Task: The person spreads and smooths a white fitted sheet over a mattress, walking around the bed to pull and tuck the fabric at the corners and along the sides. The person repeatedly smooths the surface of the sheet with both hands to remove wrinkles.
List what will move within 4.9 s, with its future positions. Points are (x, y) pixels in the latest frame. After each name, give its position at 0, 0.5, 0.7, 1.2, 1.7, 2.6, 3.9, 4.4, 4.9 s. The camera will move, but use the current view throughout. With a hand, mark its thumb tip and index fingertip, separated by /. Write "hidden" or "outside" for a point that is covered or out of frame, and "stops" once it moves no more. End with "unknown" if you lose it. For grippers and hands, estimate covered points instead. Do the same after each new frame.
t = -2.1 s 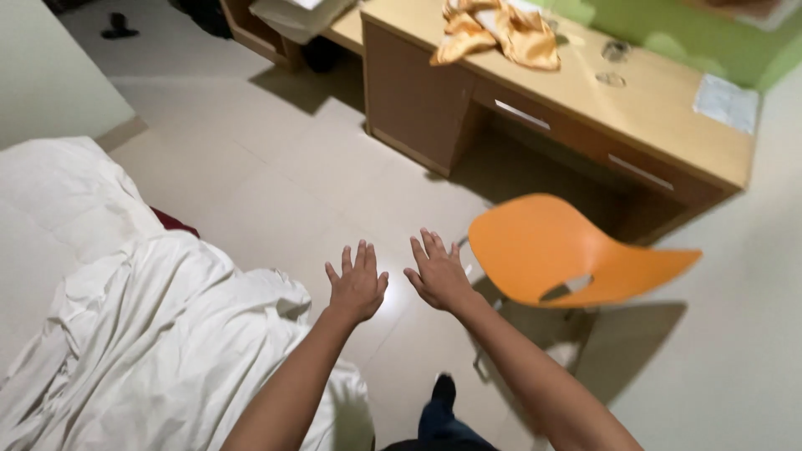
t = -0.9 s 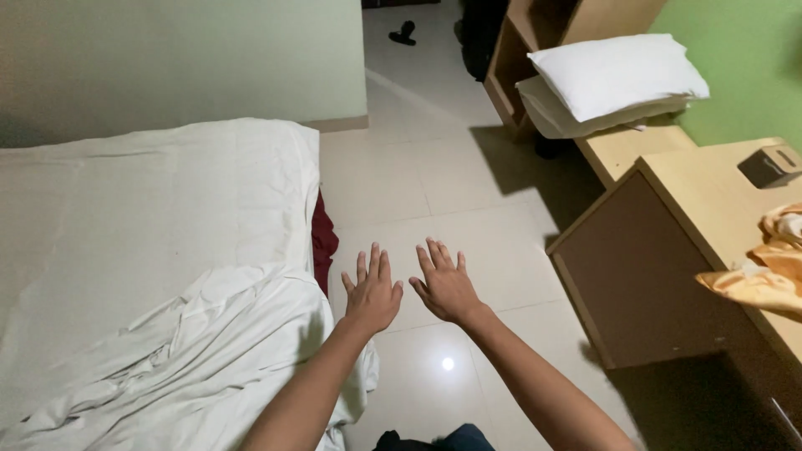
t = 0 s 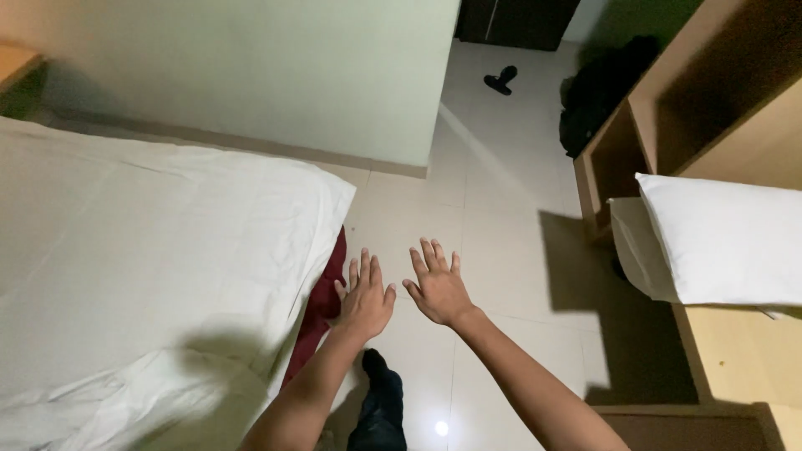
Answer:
left hand: (392, 286)/(372, 257) (405, 156)/(386, 138) (405, 124)/(386, 107) (385, 61)/(363, 51) (344, 14)/(320, 6) (269, 3)/(247, 9) outside outside outside
right hand: (406, 281)/(415, 248) (419, 155)/(424, 134) (416, 117)/(420, 99) (397, 42)/(391, 27) outside outside outside outside outside

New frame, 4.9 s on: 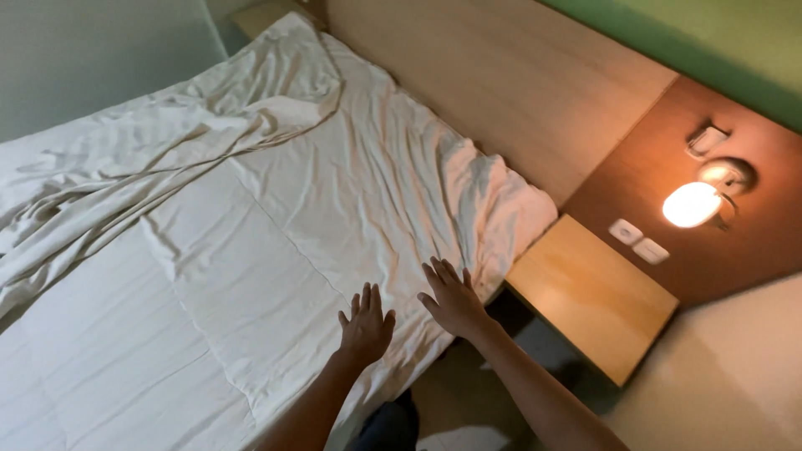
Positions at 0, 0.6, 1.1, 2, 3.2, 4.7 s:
white striped bed sheet: (125, 163) (125, 163) (125, 163) (125, 163) (125, 163) (235, 135)
left hand: (393, 313)/(373, 286) (362, 230)/(342, 213) (349, 183)/(327, 175) (314, 147)/(294, 143) (283, 150)/(275, 138) (288, 160)/(284, 156)
right hand: (420, 295)/(426, 264) (397, 206)/(397, 182) (363, 152)/(355, 134) (326, 143)/(319, 128) (296, 142)/(291, 127) (296, 146)/(288, 141)

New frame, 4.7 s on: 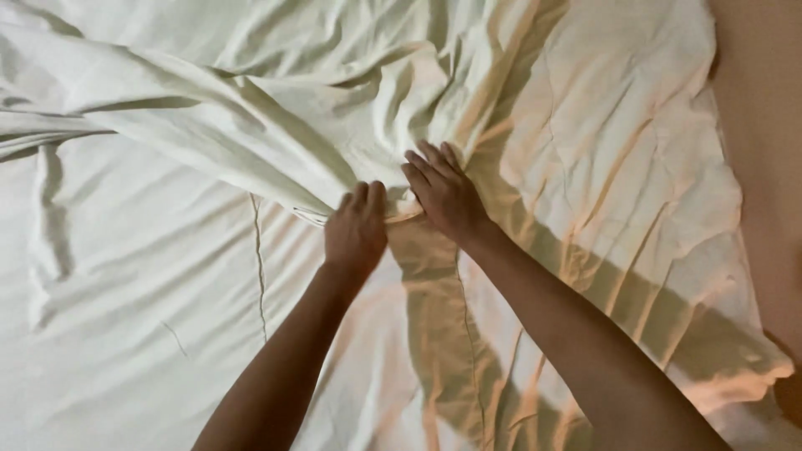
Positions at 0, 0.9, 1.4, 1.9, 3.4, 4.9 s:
white striped bed sheet: (276, 81) (115, 166) (92, 229) outside outside outside
left hand: (376, 212)/(376, 194) (382, 444)/(374, 404) outside outside outside outside
right hand: (418, 183)/(408, 162) (435, 389)/(418, 364) outside outside outside outside

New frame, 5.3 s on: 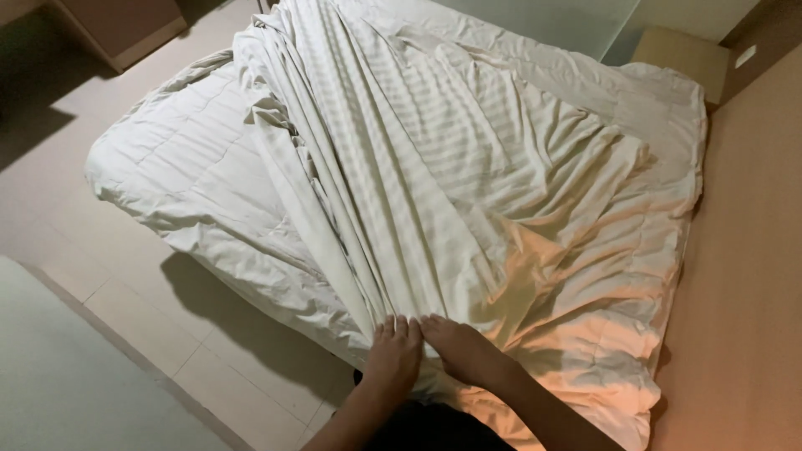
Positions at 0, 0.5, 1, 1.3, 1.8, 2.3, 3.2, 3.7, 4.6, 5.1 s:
white striped bed sheet: (420, 157) (405, 161) (392, 144) (402, 134) (384, 126) (400, 153) (400, 151) (396, 154) (396, 146) (382, 132)
left hand: (411, 343)/(409, 317) (399, 318)/(410, 275) (389, 265)/(389, 247) (386, 259)/(384, 242) (385, 255)/(392, 242) (378, 310)/(381, 285) (366, 289)/(379, 271) (357, 312)/(364, 292) (382, 282)/(395, 263) (423, 318)/(426, 304)
right hand: (446, 348)/(423, 323) (439, 336)/(425, 302) (440, 290)/(444, 250) (406, 269)/(400, 243) (433, 280)/(415, 251) (444, 336)/(415, 301) (455, 341)/(438, 305) (377, 319)/(390, 297) (485, 329)/(494, 324) (496, 295)/(489, 261)

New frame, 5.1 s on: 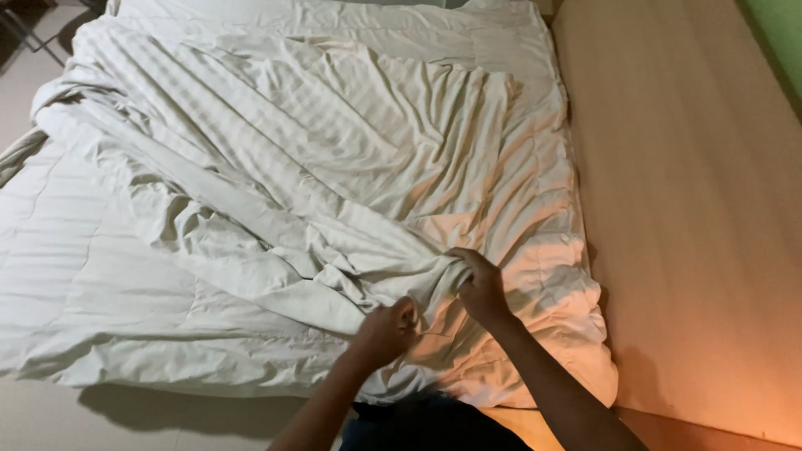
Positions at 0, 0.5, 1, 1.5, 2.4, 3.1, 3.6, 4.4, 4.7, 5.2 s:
white striped bed sheet: (288, 163) (279, 161) (284, 168) (284, 175) (278, 188) (342, 173) (497, 222) stops
left hand: (413, 328)/(410, 314) (424, 313)/(423, 289) (432, 331)/(434, 301) (447, 308)/(428, 257) (435, 312)/(435, 272) (483, 377)/(478, 326) (472, 341)/(487, 307) (504, 342)/(535, 350) (508, 342)/(534, 347) (516, 349)/(526, 350)
right hand: (471, 278)/(452, 249) (450, 289)/(447, 268) (485, 301)/(475, 274) (473, 291)/(456, 256) (495, 301)/(479, 279) (512, 312)/(500, 282) (527, 355)/(556, 344) (490, 378)/(529, 392) (486, 376)/(522, 388) (486, 364)/(508, 383)

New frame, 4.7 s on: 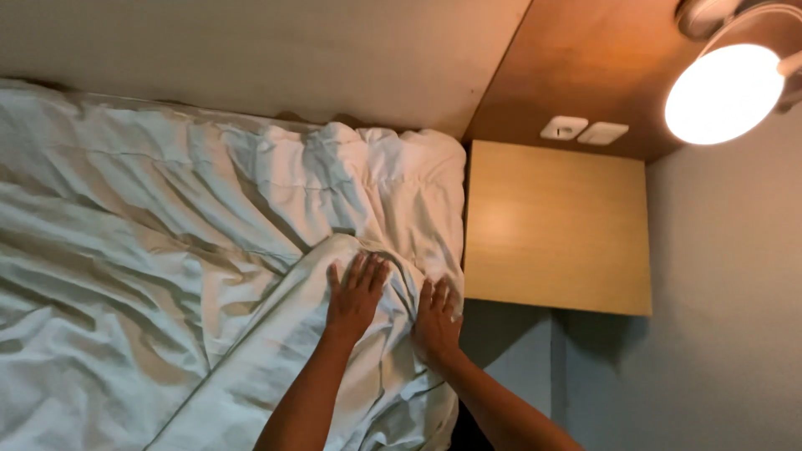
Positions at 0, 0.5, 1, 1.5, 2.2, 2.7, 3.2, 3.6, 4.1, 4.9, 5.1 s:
white striped bed sheet: (200, 338) (200, 338) (236, 335) (258, 338) (260, 319) (276, 287) (289, 252) (279, 256) (279, 255) (279, 267) (250, 285)
left hand: (377, 290)/(384, 262) (385, 282)/(387, 268) (385, 285)/(389, 281) (392, 282)/(393, 283) (401, 255)/(381, 255) (417, 196)/(398, 197) (428, 172)/(414, 157) (413, 210)/(417, 173) (402, 212)/(407, 171) (406, 229)/(404, 184) (393, 262)/(379, 222)
right hand: (418, 328)/(432, 283) (403, 329)/(426, 302) (423, 325)/(425, 306) (434, 313)/(431, 305) (429, 271)/(438, 279) (450, 215)/(458, 220) (456, 180)/(462, 180) (417, 248)/(428, 215) (409, 213)/(433, 188) (411, 242)/(423, 210) (399, 270)/(411, 232)

